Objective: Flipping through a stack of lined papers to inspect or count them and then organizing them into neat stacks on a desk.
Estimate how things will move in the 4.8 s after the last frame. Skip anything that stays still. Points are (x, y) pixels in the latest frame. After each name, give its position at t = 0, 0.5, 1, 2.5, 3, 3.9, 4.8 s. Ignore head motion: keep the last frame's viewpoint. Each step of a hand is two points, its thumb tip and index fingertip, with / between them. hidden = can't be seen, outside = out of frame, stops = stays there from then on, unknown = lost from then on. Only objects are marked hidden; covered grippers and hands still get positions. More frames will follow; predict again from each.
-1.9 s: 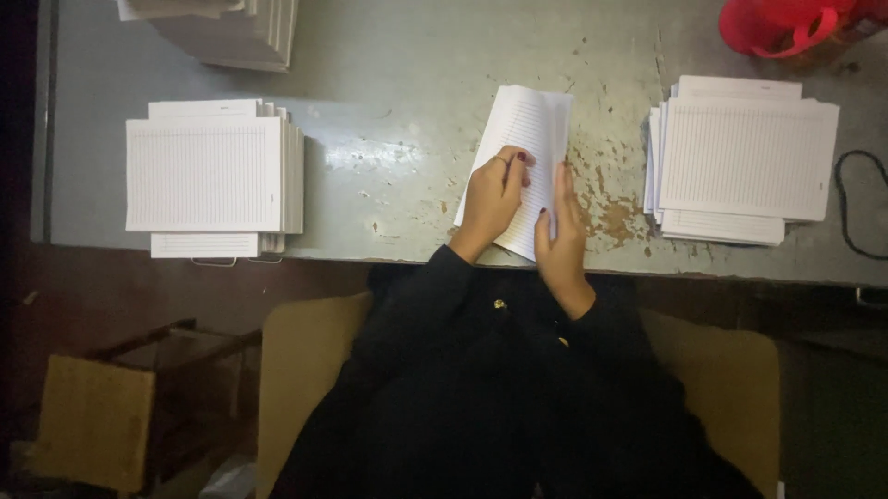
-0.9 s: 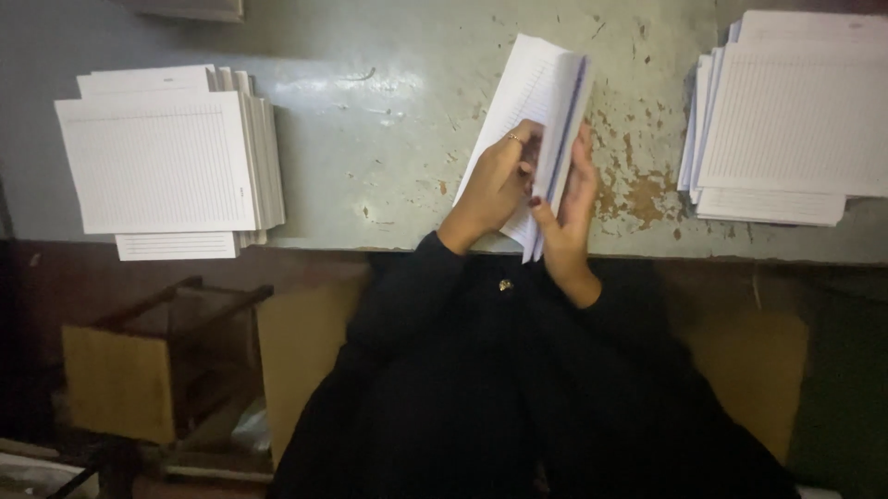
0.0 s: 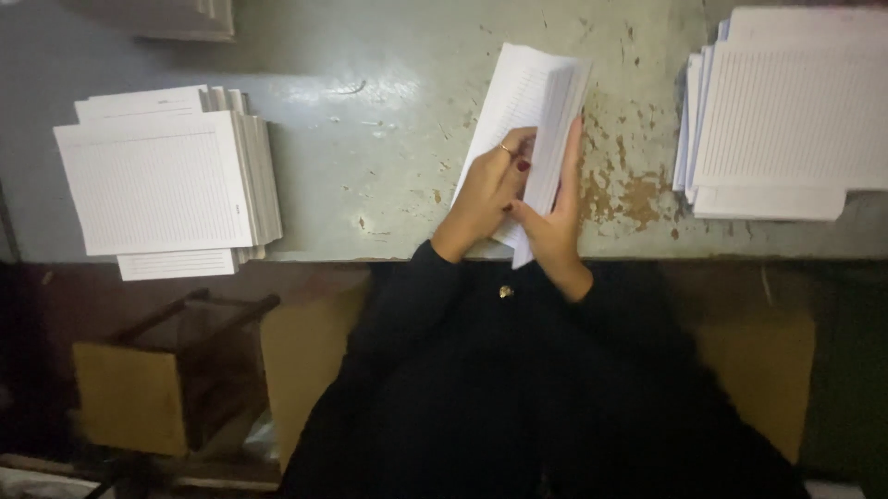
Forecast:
left hand: (525, 157)/(544, 129) (540, 173)/(544, 135) (546, 174)/(546, 136) (545, 171)/(549, 135) (523, 158)/(504, 93) (539, 165)/(544, 125) (547, 173)/(553, 133)
right hand: (501, 201)/(581, 124) (502, 208)/(588, 124) (520, 207)/(589, 122) (521, 203)/(586, 119) stops

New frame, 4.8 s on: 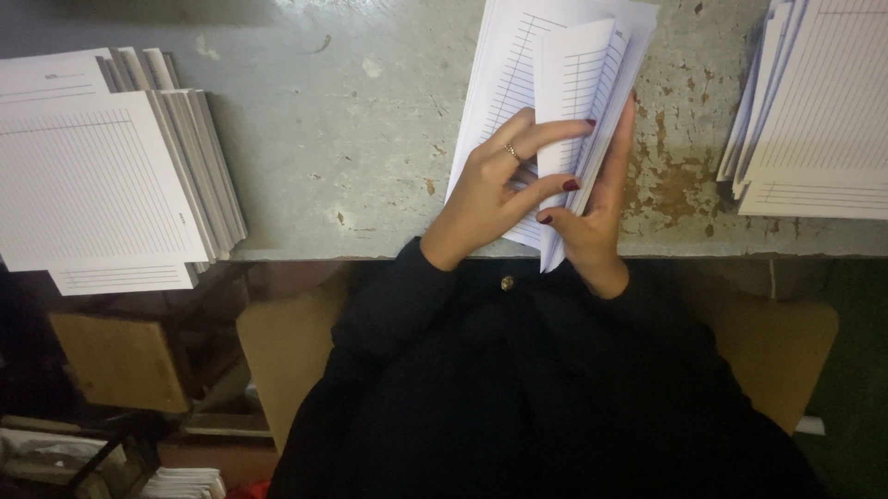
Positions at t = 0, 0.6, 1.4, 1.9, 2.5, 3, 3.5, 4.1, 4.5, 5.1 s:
left hand: (572, 175)/(585, 126) (575, 177)/(587, 126) (570, 175)/(587, 127) (546, 162)/(582, 143) (579, 180)/(585, 141) (575, 177)/(585, 140) (578, 183)/(584, 137) (580, 181)/(587, 137) (552, 163)/(589, 112) (589, 186)/(597, 129)

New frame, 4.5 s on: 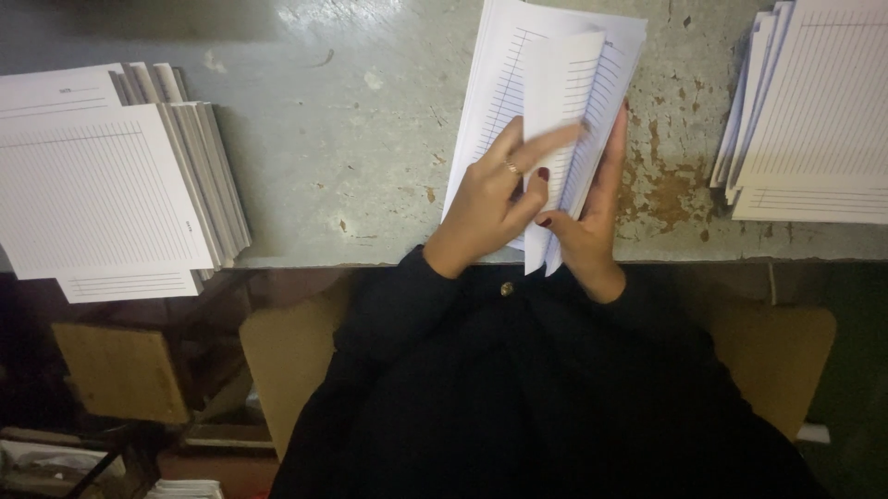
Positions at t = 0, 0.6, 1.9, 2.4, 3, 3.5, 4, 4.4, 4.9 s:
stack of lined paper: (561, 133) (559, 133) (560, 133) (557, 135) (558, 135) (577, 146) (546, 172) stops
thin sheaf of lined paper: (554, 144) (555, 144) (553, 144) (552, 145) (552, 144) (549, 148) (411, 187) (304, 137) (652, 89)
left hand: (548, 171)/(582, 122) (583, 192)/(590, 138) (575, 190)/(586, 143) (574, 192)/(583, 152) (575, 191)/(584, 152) (534, 175)/(538, 157) (350, 236)/(340, 208) (311, 198)/(303, 180) (499, 265)/(515, 217)
right hand: (545, 214)/(637, 113) (544, 213)/(638, 111) (542, 213)/(633, 110) (540, 213)/(637, 111) (544, 211)/(638, 111) (608, 211)/(611, 143) (487, 233)/(484, 212) (409, 196)/(391, 146) (743, 173)/(770, 137)

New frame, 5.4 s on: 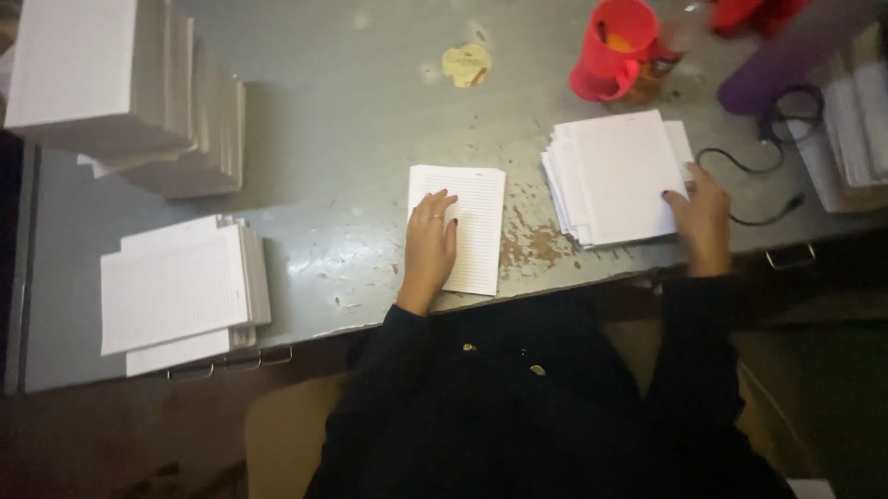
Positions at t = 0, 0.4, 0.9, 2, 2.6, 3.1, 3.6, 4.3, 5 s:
stack of lined paper: (459, 229) (463, 235) (479, 244) (459, 215) stops
left hand: (453, 221)/(455, 197) (451, 233)/(445, 209) (471, 244)/(466, 221) (449, 219)/(459, 211) (471, 229)/(465, 211) (473, 233)/(466, 211) (469, 226)/(466, 208) (460, 216)/(458, 195) (469, 228)/(465, 198)
right hand: (669, 193)/(689, 165) (529, 298)/(517, 314) (486, 273)/(502, 245) (477, 245)/(496, 202) (466, 242)/(472, 204) (474, 251)/(488, 213) (479, 247)/(491, 213) stops

